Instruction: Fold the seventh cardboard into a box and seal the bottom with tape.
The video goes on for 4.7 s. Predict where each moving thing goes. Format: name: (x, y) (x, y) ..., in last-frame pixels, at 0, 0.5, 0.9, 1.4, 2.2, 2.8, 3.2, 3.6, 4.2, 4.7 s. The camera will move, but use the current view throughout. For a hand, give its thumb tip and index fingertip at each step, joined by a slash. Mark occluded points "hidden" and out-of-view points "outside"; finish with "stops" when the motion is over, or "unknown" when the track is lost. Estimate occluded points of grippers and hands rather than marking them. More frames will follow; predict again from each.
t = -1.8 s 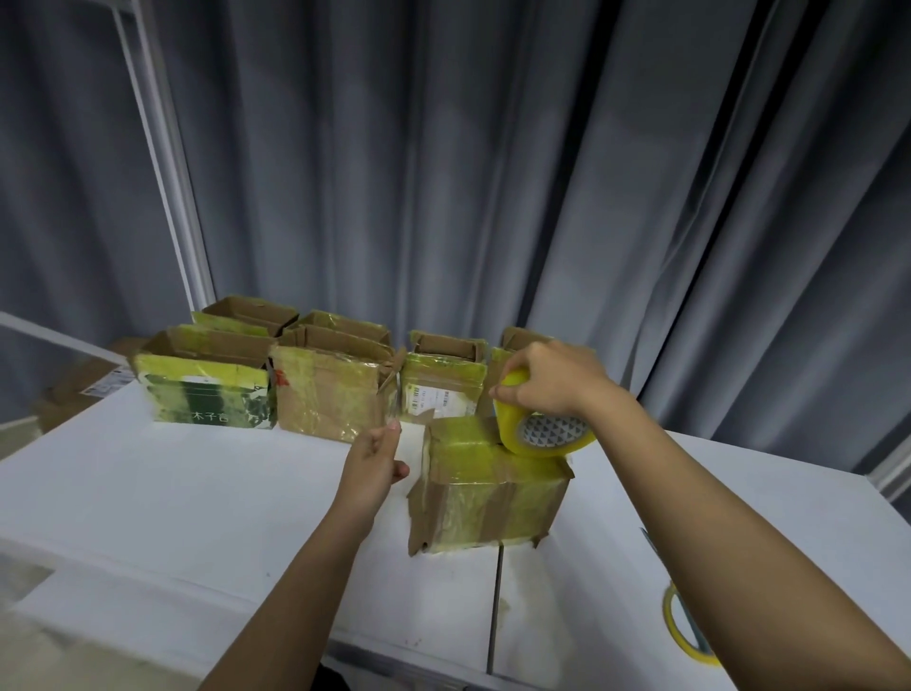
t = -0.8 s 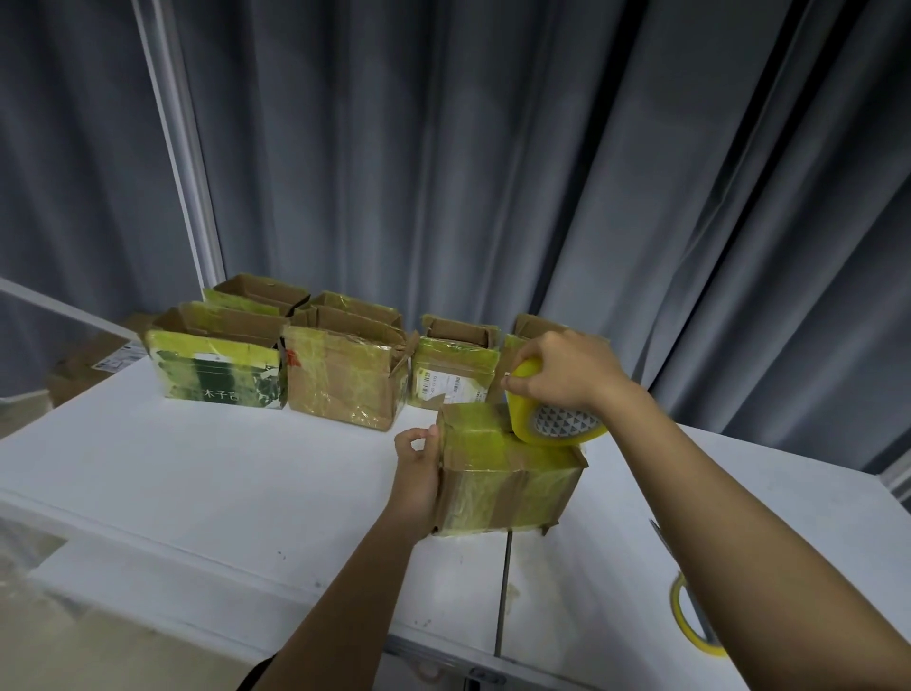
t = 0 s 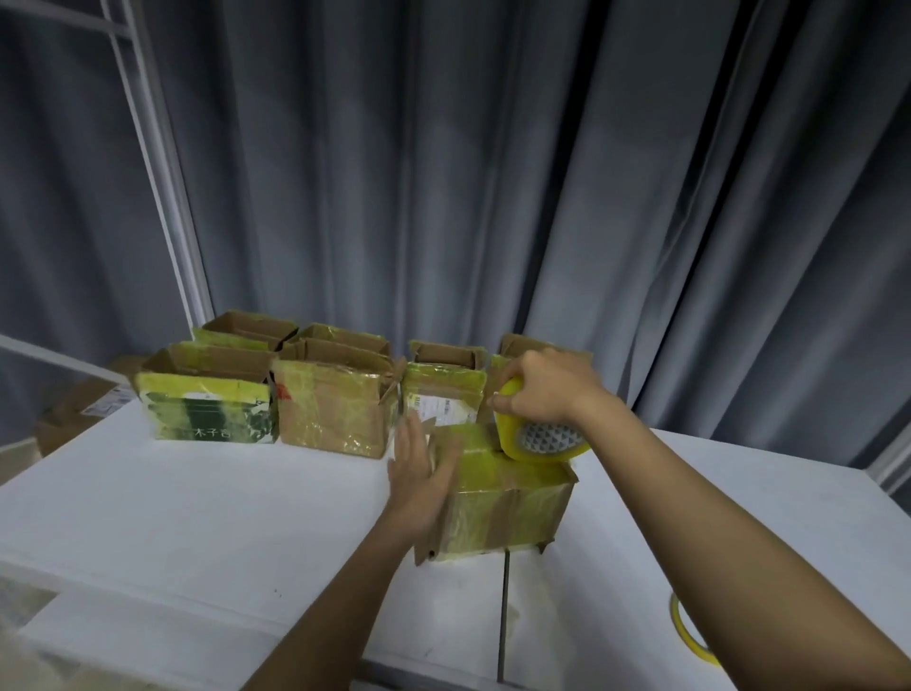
small cardboard box with yellow tape and barcode: (498, 493) (500, 493) (506, 490) (508, 490) (513, 491) (478, 480) (473, 479) (476, 481) (498, 500) (569, 517)
yellow tape roll: (542, 425) (547, 416) (595, 414) (653, 441) (617, 490) (587, 508) (576, 501) (575, 501) (600, 546) (614, 633)
left hand: (472, 432)/(424, 398) (518, 501)/(465, 385) (513, 501)/(475, 395) (511, 513)/(487, 412) (517, 513)/(518, 433) (534, 534)/(526, 463) (533, 512)/(525, 449) (504, 474)/(483, 434) (483, 475)/(464, 441) (541, 463)/(531, 459)
right hand: (482, 393)/(493, 380) (565, 364)/(544, 377) (571, 363)/(583, 383) (587, 403)/(626, 408) (561, 445)/(586, 440) (545, 466)/(570, 471) (535, 459)/(560, 456) (532, 458)/(558, 455) (554, 484)/(579, 499) (621, 606)/(614, 564)

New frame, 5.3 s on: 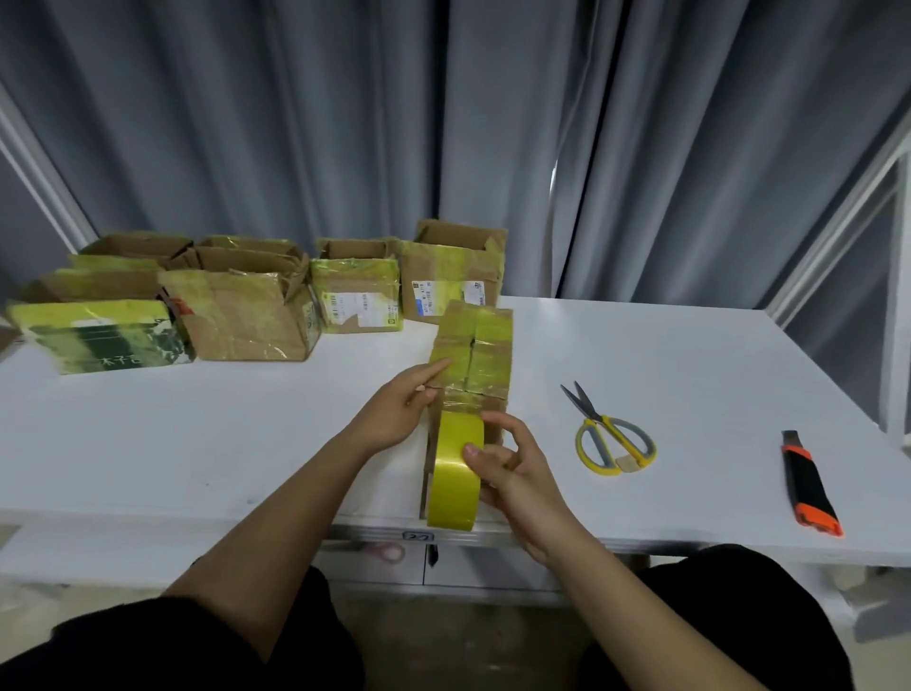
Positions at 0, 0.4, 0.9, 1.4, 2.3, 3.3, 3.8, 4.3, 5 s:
small cardboard box with yellow tape and barcode: (471, 368) (487, 371) (488, 380) (490, 369) stops
yellow tape roll: (455, 470) (450, 470) (447, 467) (412, 474) stops
yellow-handled scissors: (606, 432) (606, 432) (606, 432) (606, 432) (601, 416) (502, 454) (491, 441) (498, 438) (535, 461)
left hand: (430, 391)/(445, 358) (448, 390)/(430, 426) (454, 412)/(448, 446) (434, 402)/(405, 436) (426, 400)/(430, 394) (431, 399)/(425, 394) (432, 402)/(415, 387) (431, 401)/(419, 383) (425, 399)/(422, 386)
right hand: (463, 450)/(472, 420) (468, 451)/(476, 418) (470, 376)/(459, 352) (469, 358)/(461, 340) (598, 421)/(619, 439) (474, 442)/(509, 473) (464, 441)/(504, 455) (471, 445)/(502, 456) (540, 466)/(561, 465)

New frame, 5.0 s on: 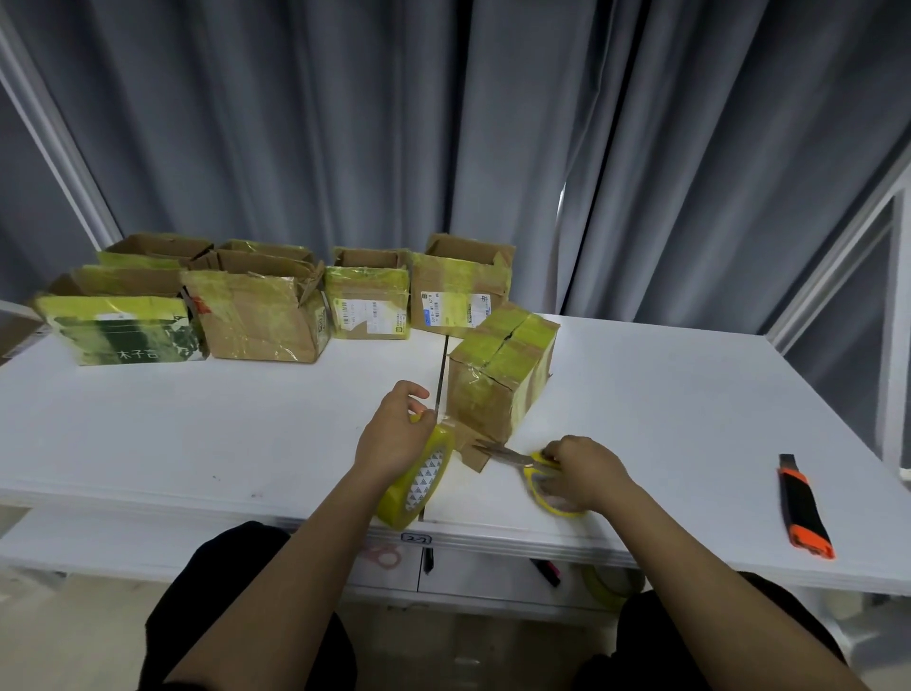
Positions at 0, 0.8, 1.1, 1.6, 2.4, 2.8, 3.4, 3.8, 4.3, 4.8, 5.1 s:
small cardboard box with yellow tape and barcode: (501, 375) (497, 379) (499, 378) (498, 375) (526, 347) (572, 318) (538, 345) (521, 324) (599, 332) (608, 344) (594, 340)
yellow tape roll: (417, 476) (418, 479) (418, 479) (365, 436) stops
left hand: (430, 403)/(427, 391) (428, 402)/(427, 392) (429, 404)/(427, 395) (413, 403)/(420, 385) (446, 392)/(453, 364) (535, 317)/(544, 351) (485, 337)/(477, 334) (490, 338)/(479, 335) (565, 360)/(555, 336) (581, 298)/(591, 284) (600, 301)/(587, 294)
right hand: (538, 475)/(559, 475) (467, 388)/(472, 373) (471, 418)/(468, 358) (487, 398)/(492, 342) (529, 361)/(547, 322) (534, 387)/(545, 344) (551, 339)/(645, 280) (575, 340)/(592, 307) (641, 367)/(647, 338) (661, 328)/(664, 292) (625, 338)/(624, 310)

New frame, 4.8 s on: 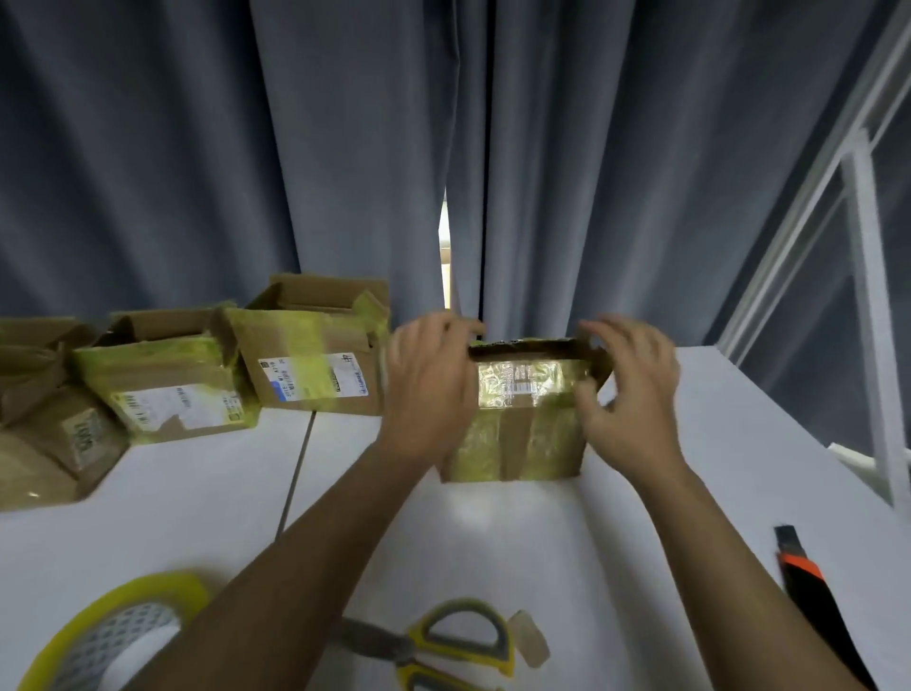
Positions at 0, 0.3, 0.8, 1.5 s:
small cardboard box with yellow tape and barcode: (515, 410) (502, 398) (478, 354) (456, 343)
left hand: (460, 354)/(472, 330) (493, 351)/(482, 337) (431, 322)/(440, 277) (363, 332)/(368, 307)
right hand: (583, 386)/(579, 327) (539, 399)/(531, 357) (508, 348)/(504, 322) (482, 331)/(470, 289)

